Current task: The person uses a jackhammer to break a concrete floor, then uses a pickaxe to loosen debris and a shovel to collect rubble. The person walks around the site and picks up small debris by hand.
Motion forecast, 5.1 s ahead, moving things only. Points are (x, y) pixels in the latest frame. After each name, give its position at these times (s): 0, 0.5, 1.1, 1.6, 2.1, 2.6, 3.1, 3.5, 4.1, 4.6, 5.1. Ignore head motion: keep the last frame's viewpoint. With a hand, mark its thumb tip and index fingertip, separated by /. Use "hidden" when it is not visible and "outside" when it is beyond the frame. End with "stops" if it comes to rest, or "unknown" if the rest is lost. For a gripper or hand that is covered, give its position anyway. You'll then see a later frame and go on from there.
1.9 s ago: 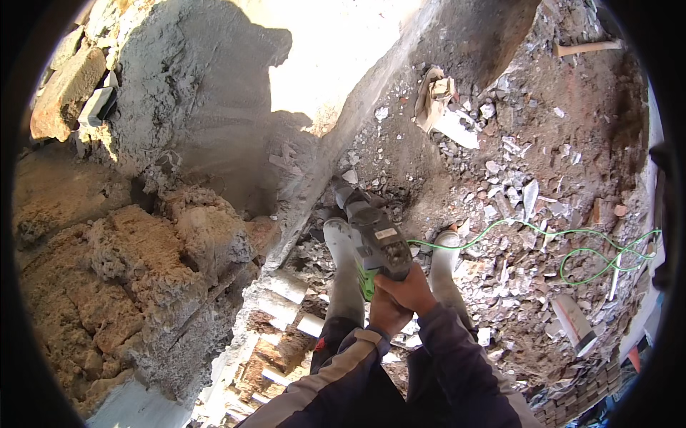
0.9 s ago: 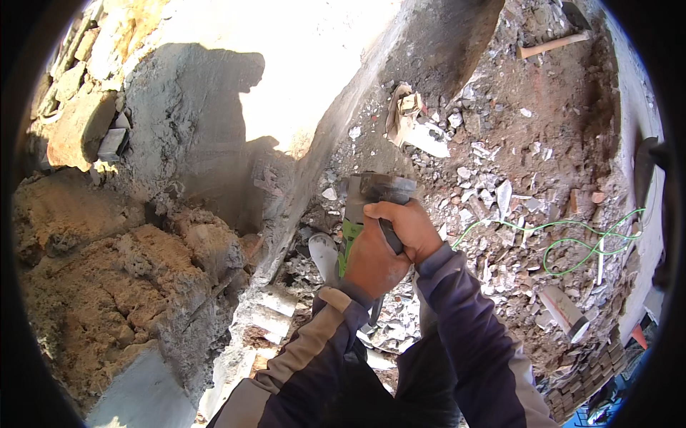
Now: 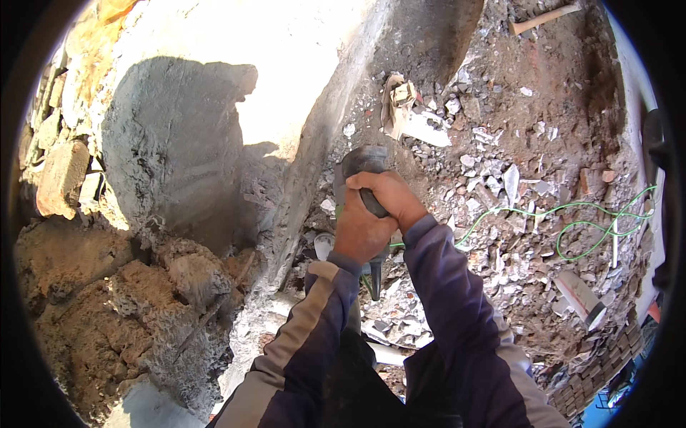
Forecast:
green and gray electric jackhammer: (362, 182) (364, 289) (392, 241) (400, 186) (392, 274) (403, 317) (425, 228) (445, 182) (431, 164) (430, 159) (438, 207)
left hand: (393, 217)/(366, 186) (383, 355)/(362, 327) (421, 311)/(397, 273) (426, 232)/(411, 194) (419, 324)/(407, 292) (406, 389)/(394, 352) (456, 277)/(440, 238) (463, 166)/(469, 156) (466, 126)/(462, 118) (470, 123)/(462, 120) (467, 179)/(459, 170)
right hand: (353, 182)/(354, 187) (356, 344)/(358, 335) (382, 278)/(386, 272) (384, 183)/(390, 197) (378, 307)/(382, 298) (380, 367)/(385, 357) (443, 231)/(439, 225) (447, 102)/(437, 112) (440, 78)/(428, 86) (437, 76)/(425, 83) (439, 127)/(429, 135)

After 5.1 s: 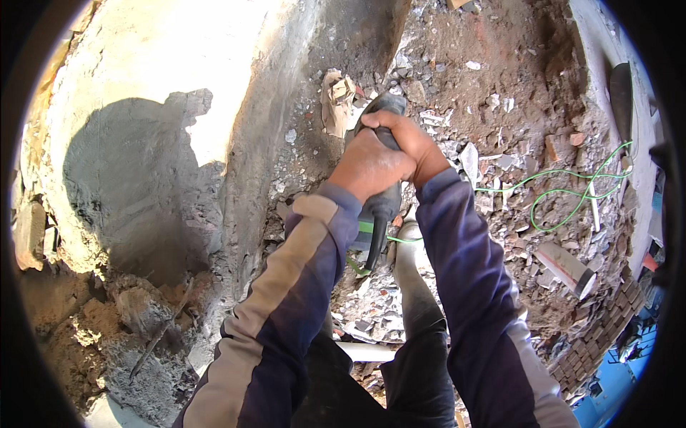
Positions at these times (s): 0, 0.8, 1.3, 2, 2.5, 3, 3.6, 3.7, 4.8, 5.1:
green and gray electric jackhammer: (377, 203) (315, 292) (297, 199) (313, 245) (301, 282) (272, 169) (314, 171) (324, 184) (261, 222) (262, 186)
left hand: (404, 169)/(396, 160) (348, 361)/(332, 335) (295, 250)/(288, 225) (341, 306)/(334, 284) (333, 342)/(322, 320) (261, 214)/(255, 193) (345, 235)/(336, 215) (360, 251)/(350, 229) (272, 270)/(259, 248) (281, 238)/(277, 220)
right hand: (365, 118)/(357, 129) (297, 354)/(309, 332) (243, 222)/(262, 223) (294, 291)/(307, 272) (275, 343)/(292, 315) (213, 189)/(233, 190) (295, 205)/(310, 202) (311, 224)/(324, 217) (227, 257)/(241, 249) (235, 223)/(251, 220)

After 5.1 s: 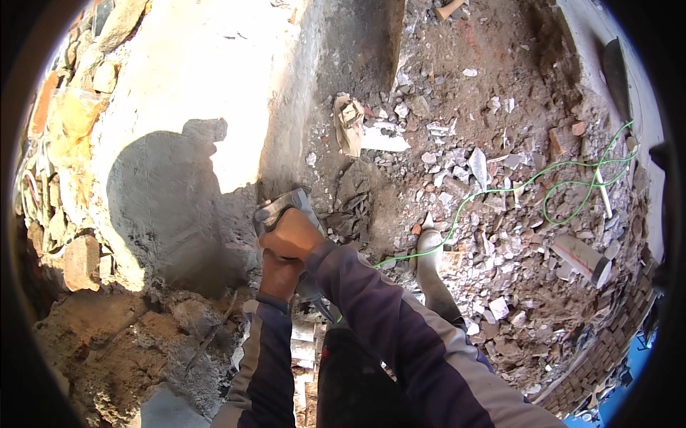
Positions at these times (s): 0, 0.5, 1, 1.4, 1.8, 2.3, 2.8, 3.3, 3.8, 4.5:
green and gray electric jackhammer: (289, 211) (363, 274) (313, 199) (298, 167) (337, 163) (387, 265) (403, 251) (400, 211) (405, 219) (405, 207)
left hand: (310, 253)/(305, 238) (401, 324)/(388, 302) (370, 261)/(351, 237) (322, 174)/(316, 158) (390, 195)/(376, 181) (415, 326)/(404, 300) (442, 311)/(432, 285) (417, 242)/(412, 228) (421, 179)/(422, 189) (418, 143)/(417, 150)
right hand: (269, 243)/(283, 239) (362, 311)/(366, 301) (308, 247)/(315, 232) (268, 170)/(287, 164) (339, 175)/(342, 166) (385, 309)/(392, 296) (398, 292)/(404, 279) (399, 235)/(401, 239) (389, 201)/(389, 204) (389, 159)/(387, 168)

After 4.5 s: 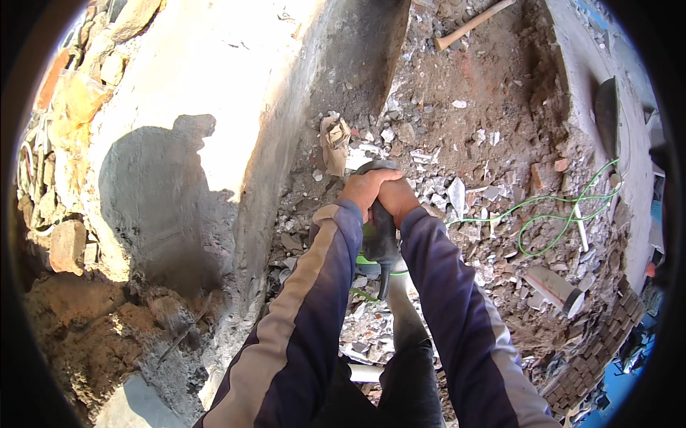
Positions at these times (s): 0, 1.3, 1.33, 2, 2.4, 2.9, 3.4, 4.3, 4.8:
green and gray electric jackhammer: (378, 230) (341, 283) (339, 281) (328, 308) (332, 291) (333, 318) (341, 265) (321, 215) (319, 199)
left hand: (397, 171)/(396, 177) (358, 325)/(353, 315) (355, 323)/(351, 313) (342, 349)/(334, 342) (341, 326)/(336, 320) (349, 364)/(342, 357) (359, 307)/(351, 299) (324, 219)/(313, 217) (319, 185)/(307, 190)
right hand: (368, 183)/(365, 191) (330, 319)/(330, 310) (328, 316)/(328, 307) (316, 351)/(320, 337) (310, 337)/(317, 319) (321, 363)/(320, 347) (317, 314)/(322, 297) (277, 223)/(281, 214) (273, 191)/(276, 187)

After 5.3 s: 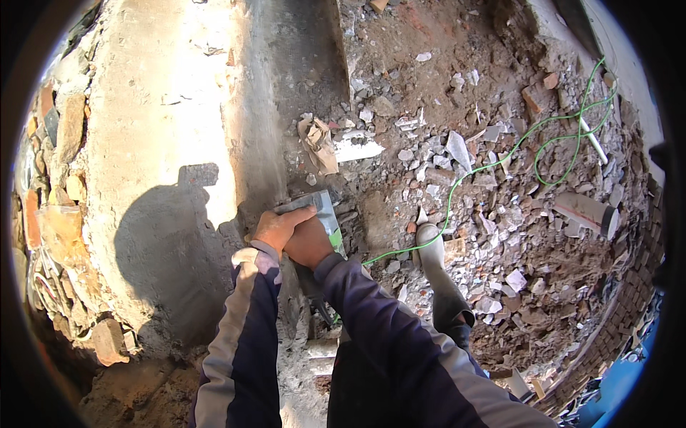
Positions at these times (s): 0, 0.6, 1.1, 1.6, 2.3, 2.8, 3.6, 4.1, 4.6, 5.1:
green and gray electric jackhammer: (317, 214) (322, 226) (330, 229) (325, 222) (430, 238) (534, 158) (507, 121) (507, 113) stops
left hand: (309, 211)/(303, 213) (327, 239)/(322, 236) (302, 239)/(318, 241) (310, 233)/(325, 238) (473, 291)/(460, 264) (536, 234)/(514, 213) (383, 374)/(374, 375) (412, 363)/(395, 355) (409, 375)/(404, 369) (405, 406)/(404, 403)
right hand: (275, 233)/(279, 228) (292, 258)/(293, 244) (297, 258)/(305, 244) (307, 248)/(313, 240) (438, 313)/(438, 289) (548, 172)/(544, 167) (539, 117)/(544, 103) (518, 318)/(519, 315) (533, 321)/(531, 321) (564, 323)/(562, 319)

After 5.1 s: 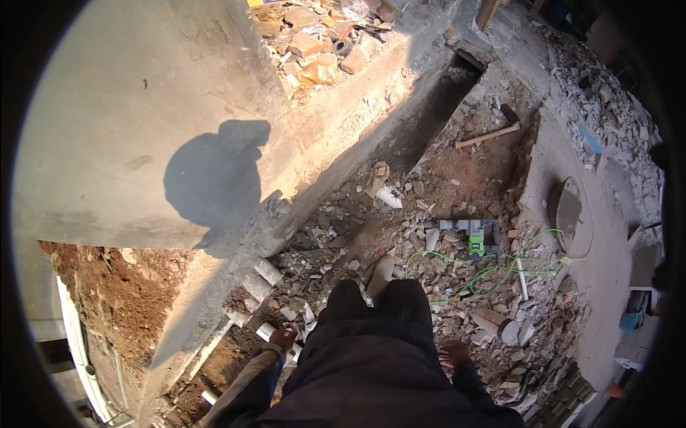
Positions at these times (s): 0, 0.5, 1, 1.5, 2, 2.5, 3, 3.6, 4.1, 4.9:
left hand: (298, 332)/(293, 336) (315, 341)/(312, 341) (304, 299)/(298, 298) (402, 304)/(395, 308) (405, 349)/(401, 349) (359, 350)/(360, 354) (334, 333)/(336, 336) (336, 329)/(341, 332) (462, 280)/(469, 270) (499, 204)/(500, 188)
right hand: (444, 347)/(444, 345) (462, 322)/(462, 317) (468, 336)/(462, 340) (529, 271)/(526, 272) (521, 218)/(521, 217) (495, 272)/(492, 272) (493, 303)/(489, 309) (487, 307)/(484, 309) (491, 299)/(488, 304) (519, 284)/(517, 286)

